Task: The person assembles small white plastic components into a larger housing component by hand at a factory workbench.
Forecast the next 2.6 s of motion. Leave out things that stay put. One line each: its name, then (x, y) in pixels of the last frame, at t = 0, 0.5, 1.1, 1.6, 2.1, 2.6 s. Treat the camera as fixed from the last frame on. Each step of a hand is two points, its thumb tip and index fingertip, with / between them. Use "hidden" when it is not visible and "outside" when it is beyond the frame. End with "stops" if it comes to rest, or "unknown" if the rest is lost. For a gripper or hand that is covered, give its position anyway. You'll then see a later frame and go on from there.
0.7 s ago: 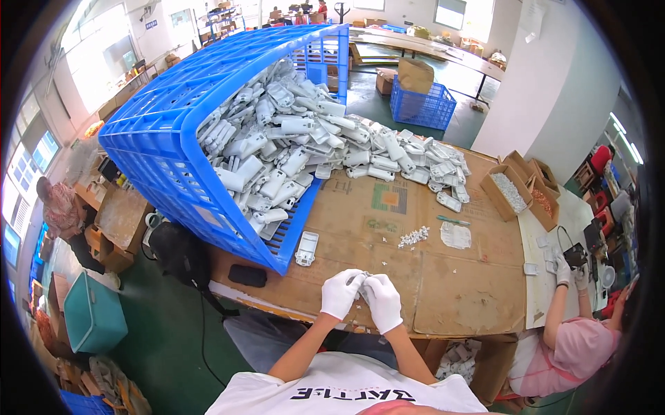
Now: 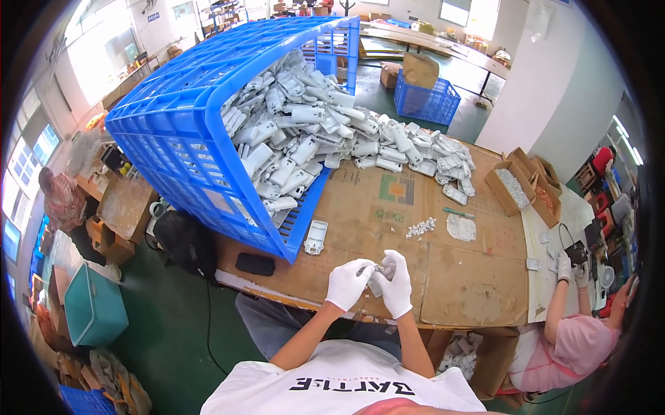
white plastic housing: (375, 279) (374, 288) (376, 295) (375, 280) stops
right hand: (376, 275)/(383, 261) (374, 276)/(374, 270) (377, 282)/(374, 273) (380, 269)/(375, 259) stops

